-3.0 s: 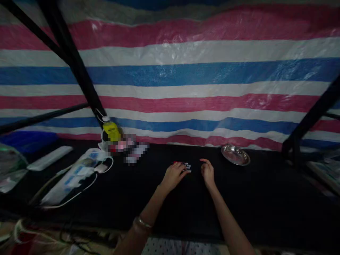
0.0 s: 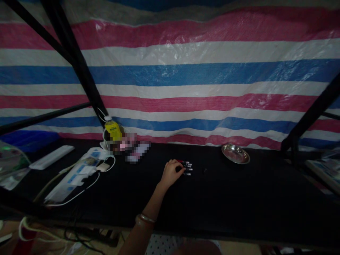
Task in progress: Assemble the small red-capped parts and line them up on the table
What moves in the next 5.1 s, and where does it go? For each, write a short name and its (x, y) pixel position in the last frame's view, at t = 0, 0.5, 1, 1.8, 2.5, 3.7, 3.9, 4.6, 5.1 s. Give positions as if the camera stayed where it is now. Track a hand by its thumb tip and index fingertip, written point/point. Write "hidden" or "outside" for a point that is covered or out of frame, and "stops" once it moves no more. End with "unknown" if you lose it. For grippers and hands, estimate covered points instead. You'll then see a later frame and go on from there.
black marker pen: (185, 169) (185, 169) (185, 169) (185, 169) (185, 169) (193, 157) (193, 157) (186, 165) (185, 164)
left hand: (185, 169)/(184, 169) (185, 168)/(184, 169) (185, 165)/(185, 167) (183, 162)/(182, 164) (178, 163)/(178, 164) (180, 163)/(175, 152) (181, 165)/(177, 152) (185, 167)/(188, 162) (183, 167)/(188, 162)

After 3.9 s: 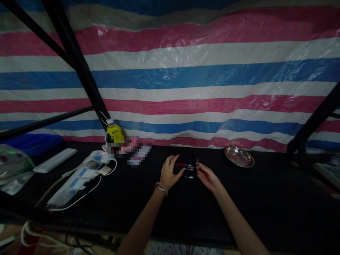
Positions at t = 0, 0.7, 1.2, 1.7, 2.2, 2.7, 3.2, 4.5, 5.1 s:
black marker pen: (195, 160) (188, 168) (187, 167) (187, 168) (185, 169) (184, 172) stops
black marker pen: (186, 169) (186, 169) (186, 169) (186, 169) (186, 169) (186, 169) (186, 169) (188, 169) (195, 155)
black marker cap: hidden hidden hidden (194, 169) (217, 157) (201, 163) hidden hidden hidden
left hand: (183, 168)/(179, 155) (187, 171)/(190, 166) (185, 170)/(190, 165) (184, 170)/(192, 167) (184, 172)/(188, 168) (184, 173)/(188, 169) (189, 176)/(187, 171) (190, 176)/(188, 173) (179, 164)/(178, 157)
right hand: (199, 165)/(197, 164) (197, 169)/(193, 167) (196, 170)/(193, 167) (195, 167)/(193, 168) (217, 156)/(216, 157) (201, 161)/(203, 165) (197, 164)/(198, 166) (193, 170)/(192, 168) (199, 162)/(199, 161)

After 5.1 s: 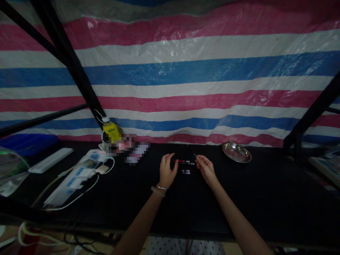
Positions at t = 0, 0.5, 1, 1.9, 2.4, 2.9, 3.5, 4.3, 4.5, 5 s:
black marker pen: (192, 152) (189, 157) (185, 163) (183, 163) (182, 164) (179, 161) (181, 166) (182, 169) stops
black marker pen: (186, 164) (186, 164) (186, 164) (186, 164) (186, 164) (186, 164) (186, 164) (188, 165) (188, 163) (196, 154)
left hand: (177, 161)/(176, 154) (181, 164)/(180, 154) (183, 166)/(182, 155) (181, 164)/(185, 162) (180, 164)/(184, 162) (178, 164)/(181, 159) (179, 169)/(185, 164) (182, 169)/(185, 167) (181, 167)/(183, 162) (177, 162)/(177, 153)
right hand: (197, 158)/(197, 158) (194, 162)/(193, 161) (190, 165)/(189, 165) (189, 166)/(186, 166) (190, 167)/(187, 165) (198, 158)/(197, 157) (201, 163)/(199, 164) (193, 168)/(191, 165) (194, 165)/(192, 164) (198, 159)/(197, 158)

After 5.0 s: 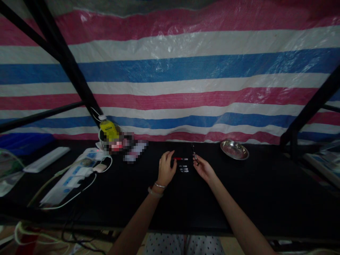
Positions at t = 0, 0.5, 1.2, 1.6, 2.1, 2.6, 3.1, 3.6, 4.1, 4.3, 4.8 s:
black marker pen: (193, 152) (184, 160) (175, 158) (177, 159) (181, 162) stops
red marker pen: (181, 159) (181, 159) (181, 159) (181, 159) (181, 159) (181, 159) (182, 157) (184, 151) (177, 156) stops
left hand: (175, 160)/(175, 151) (183, 164)/(186, 157) (176, 160)/(179, 155) (178, 162)/(181, 157) (177, 165)/(184, 162) (176, 165)/(183, 162) (175, 165)/(182, 162) (173, 159)/(174, 150) (177, 160)/(178, 151) (176, 160)/(178, 154) (175, 159)/(177, 155)
right hand: (196, 157)/(195, 156) (189, 163)/(187, 163) (197, 156)/(196, 154) (199, 155)/(198, 155) (196, 163)/(194, 161) (193, 160)/(191, 157) (190, 158)/(188, 158) (189, 157)/(187, 155) (185, 160)/(184, 160) (186, 160)/(184, 159) (188, 159)/(186, 156)

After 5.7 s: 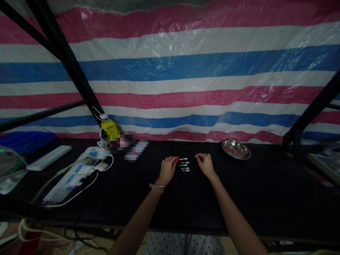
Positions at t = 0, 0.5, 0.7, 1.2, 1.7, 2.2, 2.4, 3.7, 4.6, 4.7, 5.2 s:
left hand: (177, 160)/(180, 159) (176, 161)/(180, 158) (177, 161)/(180, 157) (188, 173)/(182, 157) (188, 170)/(184, 156) (185, 164)/(181, 153) (178, 159)/(177, 154) (207, 179)/(209, 178) (203, 177)/(209, 175) stops
right hand: (196, 156)/(194, 157) (196, 159)/(194, 158) (196, 159)/(195, 158) (196, 159)/(196, 159) (195, 159)/(196, 161) (205, 156)/(204, 154) (216, 163)/(215, 160) (208, 171)/(207, 171) (208, 173)/(203, 170) (208, 173)/(204, 171) (208, 167)/(210, 167)

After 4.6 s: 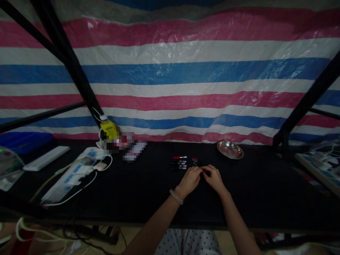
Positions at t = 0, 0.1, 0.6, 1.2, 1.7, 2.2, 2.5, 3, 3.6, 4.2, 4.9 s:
black marker pen: (178, 169) (178, 169) (178, 169) (178, 169) (178, 169) (178, 169) (179, 169) (180, 170) (186, 165) (183, 166) (183, 166)
black marker cap: (202, 170) (203, 170) (203, 167) (203, 168) (202, 167) (201, 167) (201, 166) (202, 166) (198, 162) (190, 161) (189, 161)
left hand: (199, 175)/(205, 174) (199, 175)/(205, 173) (199, 173)/(203, 172) (199, 170)/(204, 170) (200, 170)/(203, 170) (201, 172)/(204, 170) (194, 169)/(193, 165) (186, 173)/(184, 169) (191, 166)/(192, 161) (189, 165)/(190, 162) (189, 166)/(190, 162)
right hand: (204, 172)/(199, 169) (203, 172)/(200, 170) (203, 166)/(206, 166) (205, 166)/(206, 165) (203, 166)/(203, 165) (201, 169)/(200, 164) (203, 166)/(202, 162) (203, 166)/(203, 162) (198, 161)/(200, 157) (191, 162)/(192, 156) (190, 163)/(188, 159)

